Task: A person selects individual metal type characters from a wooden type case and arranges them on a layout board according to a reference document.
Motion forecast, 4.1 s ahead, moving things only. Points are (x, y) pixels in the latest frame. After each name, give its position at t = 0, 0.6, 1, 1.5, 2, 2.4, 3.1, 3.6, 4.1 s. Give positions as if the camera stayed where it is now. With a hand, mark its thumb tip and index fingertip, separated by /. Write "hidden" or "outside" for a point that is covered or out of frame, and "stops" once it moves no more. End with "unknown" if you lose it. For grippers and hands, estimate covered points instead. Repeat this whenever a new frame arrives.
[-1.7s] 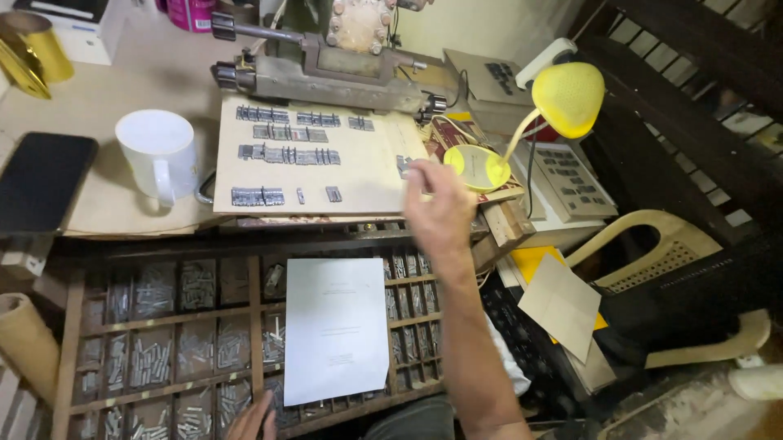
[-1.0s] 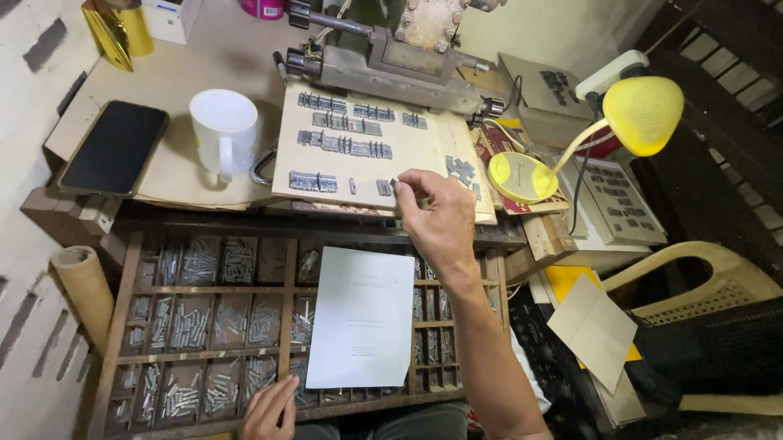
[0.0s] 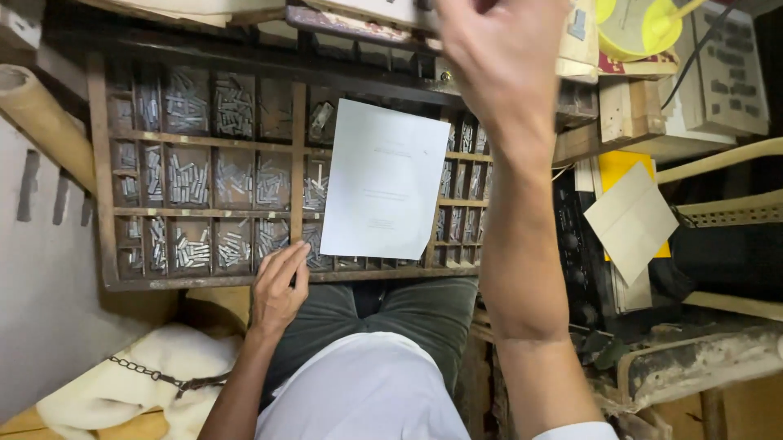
left hand: (302, 259)/(307, 246) (303, 252)/(311, 240) (301, 250)/(310, 239) (164, 177)/(162, 159) (162, 220)/(163, 229) (169, 131)/(174, 143) (158, 115)/(168, 97) (172, 118)/(177, 99) (305, 203)/(311, 196)

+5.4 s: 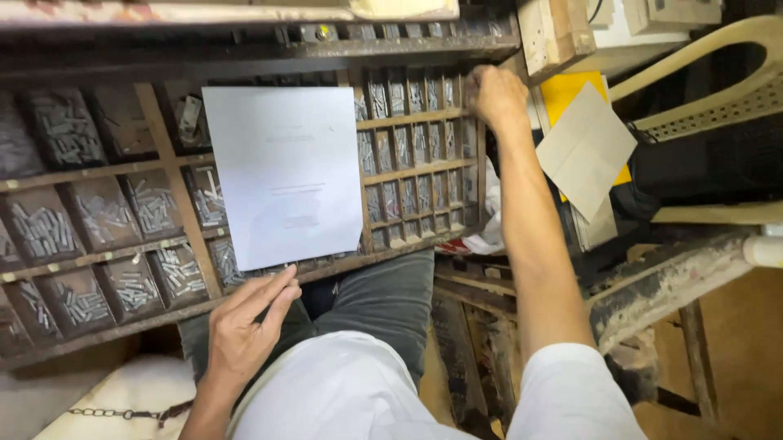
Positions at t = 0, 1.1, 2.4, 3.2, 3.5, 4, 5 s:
small bunch of metal type pieces: hidden hidden (401, 225) (369, 283) (352, 282) (317, 280) (330, 260)
left hand: (296, 294)/(292, 269) (297, 277)/(292, 259) (346, 255)/(355, 247) (359, 300)/(369, 282) (317, 304)/(325, 292) (321, 283)/(315, 260) (325, 273)/(335, 265)
right hand: (466, 99)/(463, 87) (477, 90)/(469, 82) (410, 225)/(407, 213) (367, 285)/(358, 283) (421, 206)/(413, 199) (405, 202)/(405, 187) (371, 246)/(367, 234)

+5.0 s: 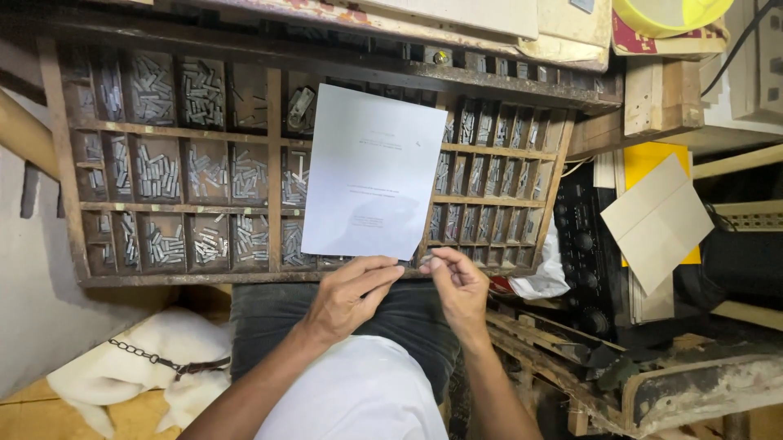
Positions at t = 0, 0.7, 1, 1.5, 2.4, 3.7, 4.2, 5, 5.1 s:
small bunch of metal type pieces: (403, 264) (410, 269) (410, 274) (412, 279) (415, 287) (412, 294) (405, 295) (415, 289) (414, 289)
left hand: (394, 275)/(406, 270) (396, 274)/(407, 260) (398, 278)/(414, 267) (394, 277)/(405, 273) (404, 287)/(416, 272) (410, 297)/(418, 285) (400, 299)/(406, 293) (414, 292)/(421, 282) (415, 292)/(419, 277)
right hand: (434, 261)/(432, 249) (431, 270)/(435, 255) (419, 277)/(417, 261) (445, 274)/(442, 263) (438, 285)/(434, 277) (424, 288)/(425, 265) (519, 231)/(520, 229) (505, 236)/(505, 226) (503, 237)/(500, 230)

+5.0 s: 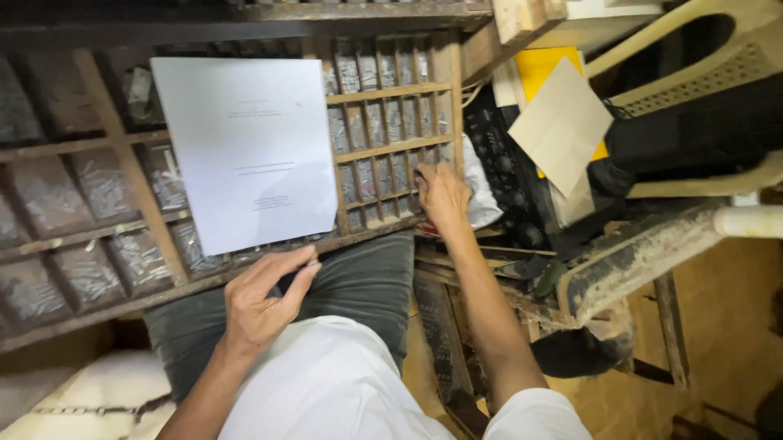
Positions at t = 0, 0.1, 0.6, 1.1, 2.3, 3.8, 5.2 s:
small bunch of metal type pieces: (313, 260) (309, 261) (293, 267) hidden hidden hidden hidden
left hand: (314, 264)/(316, 251) (313, 263)/(309, 247) (299, 266)/(289, 242) (312, 264)/(318, 259) (261, 279)/(265, 274) (277, 262)/(280, 257) (260, 263)/(259, 253)
right hand: (420, 180)/(419, 170) (420, 182)/(416, 175) (417, 178)/(419, 179) (398, 208)/(398, 196) (289, 211)/(283, 201) (405, 75)/(408, 56) (422, 64)/(418, 67)

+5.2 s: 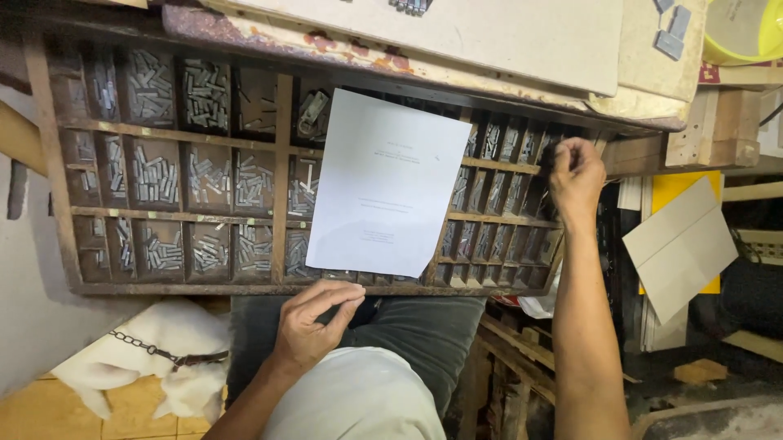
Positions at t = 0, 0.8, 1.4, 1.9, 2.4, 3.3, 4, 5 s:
small bunch of metal type pieces: hidden (400, 302) (396, 307) (396, 317) (396, 327) (397, 328) stops
left hand: (361, 301)/(364, 292) (388, 306)/(400, 293) (379, 317)/(396, 313) (379, 317)/(388, 312) (390, 332)/(398, 315) (397, 336)/(403, 312) (393, 334)/(398, 313) (392, 336)/(399, 321)
right hand: (563, 150)/(558, 151) (419, 297)/(419, 288) (426, 312)/(424, 293) (423, 319)/(428, 295) (419, 322)/(426, 306) (415, 325)/(412, 300) (404, 337)/(401, 327) (407, 334)/(413, 321)

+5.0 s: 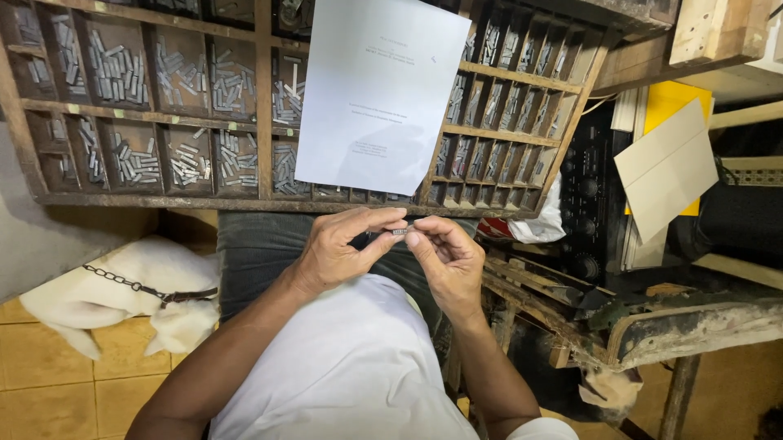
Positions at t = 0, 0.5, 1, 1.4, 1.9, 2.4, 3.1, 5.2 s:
small bunch of metal type pieces: (401, 231) hidden hidden hidden outside outside outside hidden
left hand: (399, 232)/(406, 214) (397, 231)/(414, 216) (400, 239)/(411, 197) (353, 190)/(331, 134) (320, 2)/outside outside outside outside
right hand: (411, 234)/(417, 222) (398, 233)/(405, 220) (396, 217)/(395, 220) (496, 82)/(491, 80) outside outside outside unknown

